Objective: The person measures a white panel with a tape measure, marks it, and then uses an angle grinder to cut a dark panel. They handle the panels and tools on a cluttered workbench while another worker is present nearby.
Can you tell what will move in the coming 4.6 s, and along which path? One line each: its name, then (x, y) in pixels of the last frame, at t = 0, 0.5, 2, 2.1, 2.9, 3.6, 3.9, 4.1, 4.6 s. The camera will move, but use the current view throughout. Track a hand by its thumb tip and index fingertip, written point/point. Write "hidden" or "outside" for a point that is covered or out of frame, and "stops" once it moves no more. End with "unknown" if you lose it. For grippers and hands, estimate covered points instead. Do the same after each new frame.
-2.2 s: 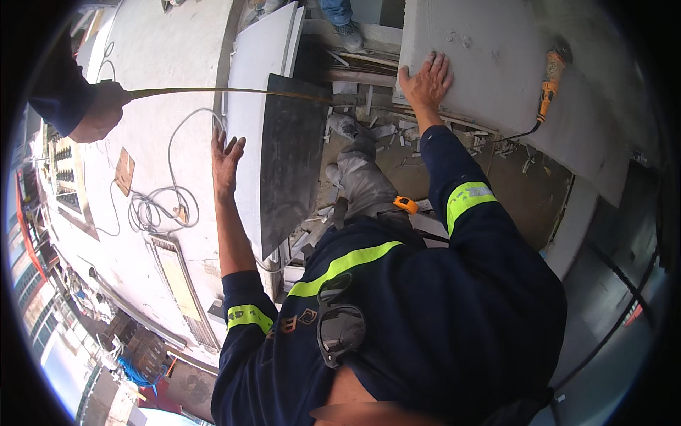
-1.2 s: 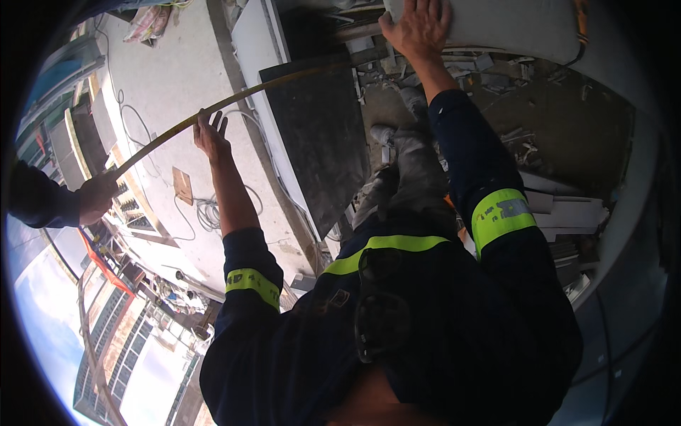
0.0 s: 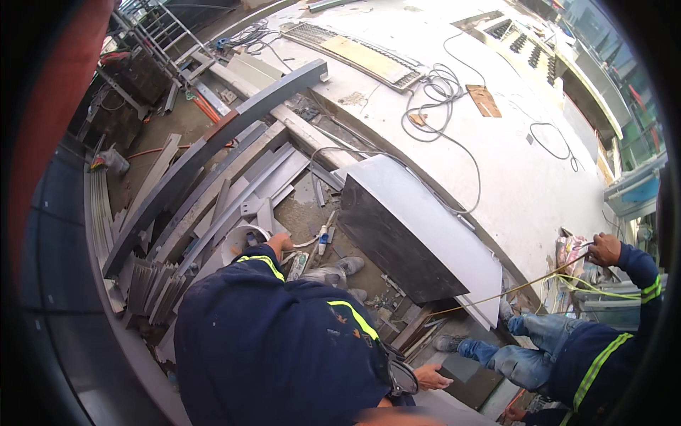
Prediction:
yellow tape measure: hidden hidden (574, 326) (568, 331) (411, 259) (448, 261) (441, 274) (437, 276) (441, 264)
left hand: (289, 248)/(286, 247) (279, 288)/(280, 286) (340, 234)/(341, 233) (356, 237)/(356, 236) (412, 248)/(407, 251) (341, 169)/(337, 169) (350, 172)/(344, 164) (452, 202)/(465, 187) (428, 254)/(435, 250)
right hand: (444, 363)/(452, 383) (496, 278)/(501, 287) (579, 313)/(580, 328) (575, 320)/(573, 334) (407, 252)/(420, 253) (445, 265)/(451, 271) (439, 273)/(440, 274) (439, 273)/(439, 274) (440, 260)/(440, 261)

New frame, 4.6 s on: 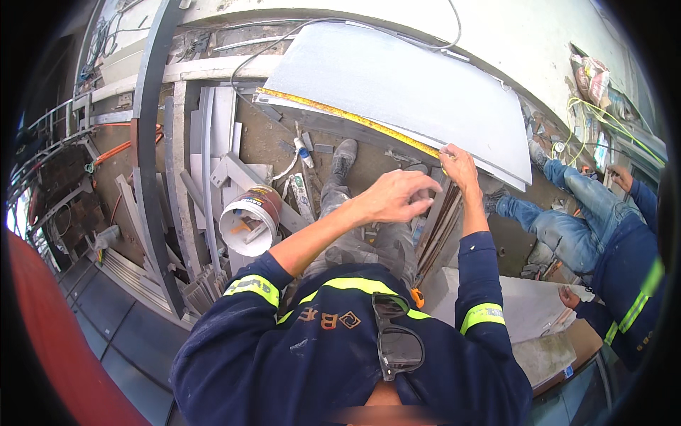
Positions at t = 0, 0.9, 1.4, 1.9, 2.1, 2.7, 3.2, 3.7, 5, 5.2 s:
yellow tape measure: (447, 159) (466, 162) (468, 161) (494, 172) (512, 185) (508, 183) (507, 182) (501, 178) (495, 178) (494, 178)
left hand: (422, 208)/(432, 195) (304, 207)/(303, 201) (297, 213)/(296, 209) (296, 209)/(297, 206) (315, 207)/(315, 203) (362, 190)/(359, 185) (405, 141)/(404, 124) (409, 133)/(402, 129) (384, 200)/(381, 200) (389, 204)/(383, 210)
right hand: (444, 156)/(444, 152) (461, 153)/(461, 149) (463, 152)/(463, 148) (489, 165)/(488, 160) (507, 176)/(507, 174) (503, 175)/(503, 172) (503, 174)/(505, 172) (496, 172)/(496, 167) (490, 171)/(488, 167) (489, 171)/(487, 167)

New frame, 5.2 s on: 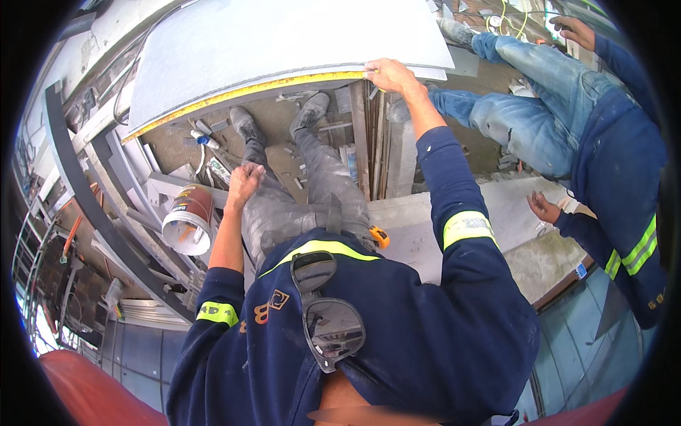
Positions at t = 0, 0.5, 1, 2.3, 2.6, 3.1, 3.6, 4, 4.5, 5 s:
left hand: (261, 166)/(261, 174) (259, 161)/(258, 168) (259, 165)/(260, 166) (350, 119)/(353, 84) (355, 113)/(356, 77) (354, 116)/(355, 79) stops

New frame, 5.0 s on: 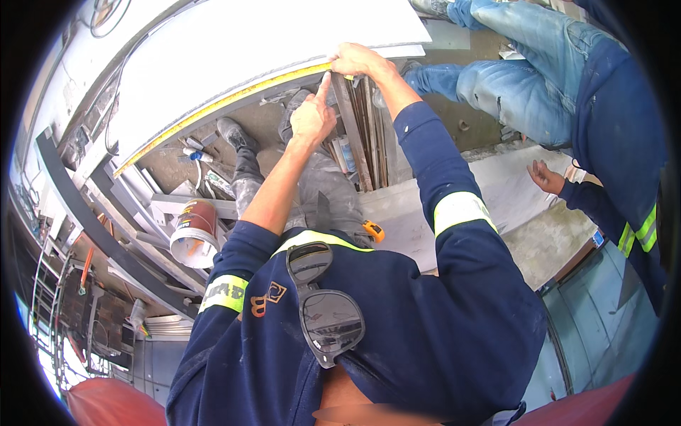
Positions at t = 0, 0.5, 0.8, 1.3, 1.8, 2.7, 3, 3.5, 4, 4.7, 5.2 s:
yellow tape measure: (348, 72) (347, 71) (346, 71) (353, 70) (376, 69) (376, 70) (376, 71) (372, 82) (314, 173) (300, 239) (363, 268)
left hand: (327, 112)/(323, 79) (285, 156)/(281, 142) (271, 169)/(269, 160) (256, 172)/(255, 163) (251, 181)/(250, 169) (244, 181)/(242, 173) (244, 181)/(243, 172) (237, 185)/(236, 176) (214, 192)/(197, 178) (154, 162)/(140, 136) (324, 270)/(345, 285)
right hand: (336, 66)/(332, 61) (336, 67)/(328, 62) (335, 68)/(326, 62) (337, 67)/(335, 61) (358, 62)/(354, 53) (359, 61)/(356, 54) (360, 63)/(356, 55) (359, 70)/(361, 72) (306, 169)/(312, 140) (286, 234)/(309, 222) (350, 257)/(375, 260)

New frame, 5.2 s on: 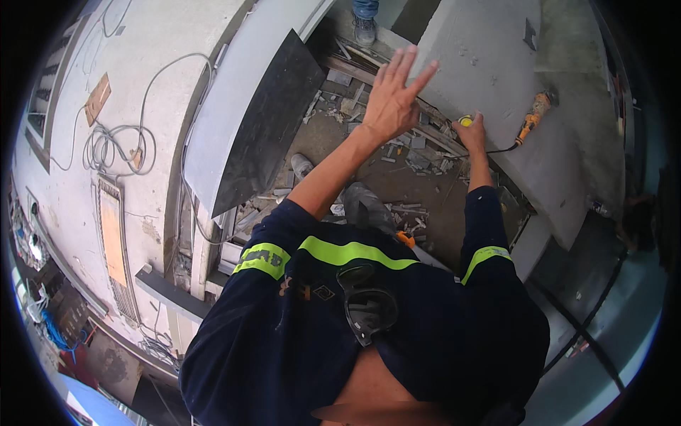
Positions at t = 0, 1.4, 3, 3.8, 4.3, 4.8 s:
yellow tape measure: (466, 122) (493, 119) stops
large dark stone panel: (266, 126) (266, 126) (273, 132) (296, 143) (299, 117) (286, 73)
left hand: (400, 99)/(405, 65) (220, 209)/(216, 201) (223, 213)/(218, 210) (247, 232)/(243, 217) (255, 230)/(247, 223) (237, 258)/(236, 250)
right hand: (450, 128)/(473, 116) (300, 186)/(302, 179) (252, 189)/(247, 192) (273, 178)/(269, 180) (290, 185)/(283, 184) (312, 180)/(303, 173)

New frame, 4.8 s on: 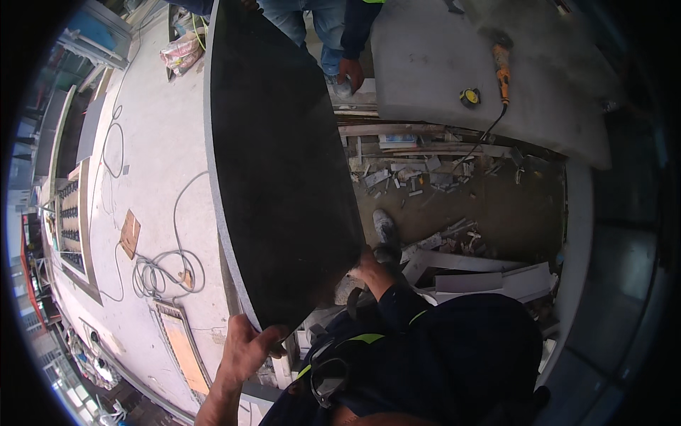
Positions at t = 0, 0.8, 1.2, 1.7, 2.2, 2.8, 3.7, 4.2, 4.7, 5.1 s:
yellow tape measure: (469, 98) (469, 98) (469, 98) (469, 98) (469, 98) (469, 98) (528, 108) stops
large dark stone panel: (279, 160) (249, 123) (291, 95) (336, 70) (322, 53) (333, 66) (336, 69) (349, 56) (380, 49) (377, 58)
left hand: (283, 329)/(283, 323) (176, 275)/(184, 267) (204, 211)/(218, 219) (259, 173)/(275, 178) (259, 142)/(273, 152) (254, 136)/(263, 149) (250, 106)/(255, 122) (253, 89)/(258, 106) (297, 90)/(298, 110) (304, 89)/(303, 108)
right hand: (350, 243)/(340, 241) (368, 223)/(361, 225) (409, 208)/(401, 214) (444, 165)/(436, 174) (435, 134)/(427, 146) (429, 131)/(423, 146) (523, 111)/(531, 111) (413, 128)/(398, 138) (458, 113)/(450, 125) (451, 106)/(451, 108)

